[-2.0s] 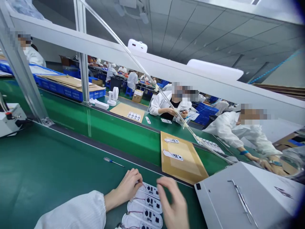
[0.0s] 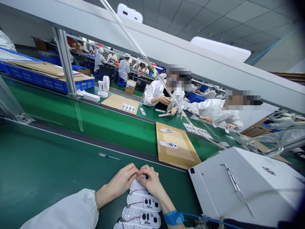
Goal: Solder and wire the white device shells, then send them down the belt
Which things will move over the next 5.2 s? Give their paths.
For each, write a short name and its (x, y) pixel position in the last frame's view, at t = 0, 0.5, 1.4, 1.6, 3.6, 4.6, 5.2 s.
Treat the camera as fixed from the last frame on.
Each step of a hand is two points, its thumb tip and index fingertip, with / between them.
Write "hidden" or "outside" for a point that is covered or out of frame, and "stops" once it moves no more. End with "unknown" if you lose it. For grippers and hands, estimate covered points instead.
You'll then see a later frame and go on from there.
small blue-handled screwdriver: (109, 156) (109, 156) (110, 156) (114, 159) hidden (136, 183) (138, 183)
left hand: (135, 173)/(139, 177) (136, 175)/(139, 178) (113, 155)/(113, 156) (115, 157)/(114, 161) (135, 175)/(133, 179) (135, 180)/(136, 184) (132, 182)/(133, 188)
right hand: (135, 175)/(138, 174) (137, 173)/(139, 175) (137, 174)/(139, 176) (137, 174)/(139, 176) (136, 175)/(139, 177) (140, 179)/(141, 179) (138, 177)/(140, 178)

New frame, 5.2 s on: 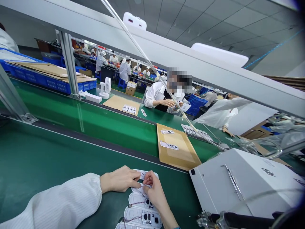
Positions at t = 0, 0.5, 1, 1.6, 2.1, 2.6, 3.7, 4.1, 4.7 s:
small blue-handled screwdriver: (140, 183) (140, 184) (133, 181) (135, 180) (134, 179) (131, 186) hidden hidden (133, 182)
left hand: (133, 183)/(135, 188) (132, 189)/(137, 194) (135, 184)/(137, 186) (135, 184)/(138, 185) (136, 179)/(137, 177) (130, 183)/(129, 188) (133, 185)/(134, 187) unknown
right hand: (139, 177)/(141, 178) (139, 177)/(140, 179) (137, 185)/(139, 186) (138, 184)/(141, 188) (138, 184)/(140, 189) (137, 184)/(140, 189) (137, 186)/(140, 189) (137, 185)/(140, 190) (145, 184)/(146, 188)

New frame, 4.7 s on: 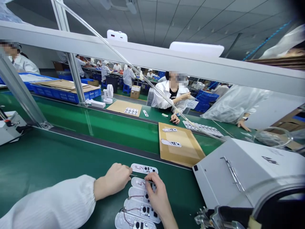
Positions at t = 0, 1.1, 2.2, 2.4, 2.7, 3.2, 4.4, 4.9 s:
small blue-handled screwdriver: (132, 176) (134, 186) (134, 192) (131, 186) (133, 188) (134, 187) (131, 193) hidden
white oval device shell: (145, 184) (147, 178) stops
left hand: (130, 177)/(129, 179) (135, 185)/(134, 191) (129, 191)/(135, 197) (132, 189)/(134, 192) (132, 192)/(134, 195) (132, 190)/(134, 192) (126, 189)/(126, 196) (131, 195)/(132, 199)
right hand: (143, 178)/(144, 182) (139, 185)/(142, 185) (136, 185)/(139, 185) (134, 190)/(137, 189) (134, 190)/(137, 192) stops

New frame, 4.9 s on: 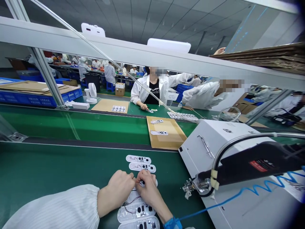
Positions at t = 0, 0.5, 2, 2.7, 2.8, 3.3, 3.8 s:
small blue-handled screwdriver: hidden hidden (134, 187) (135, 185) (134, 186) (125, 184) (128, 187)
white oval device shell: (143, 183) (142, 187) (133, 171) stops
right hand: (133, 180)/(136, 182) (136, 177)/(139, 180) (134, 181)/(137, 181) (134, 181)/(136, 182) (134, 181)/(136, 182) (130, 185)/(133, 187) (131, 186)/(134, 191)

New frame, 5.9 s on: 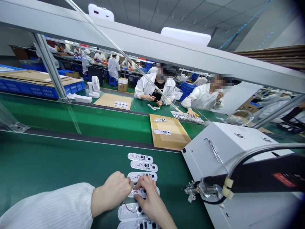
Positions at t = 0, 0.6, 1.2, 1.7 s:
small blue-handled screwdriver: hidden (128, 196) (127, 205) (126, 218)
white oval device shell: (143, 191) (143, 178) stops
left hand: (125, 188)/(126, 193) (125, 209)/(124, 204) (124, 200)/(127, 207) (116, 213)/(123, 220)
right hand: (135, 192)/(136, 192) (142, 213)/(139, 206) (139, 210)/(138, 208) (137, 208)/(135, 208)

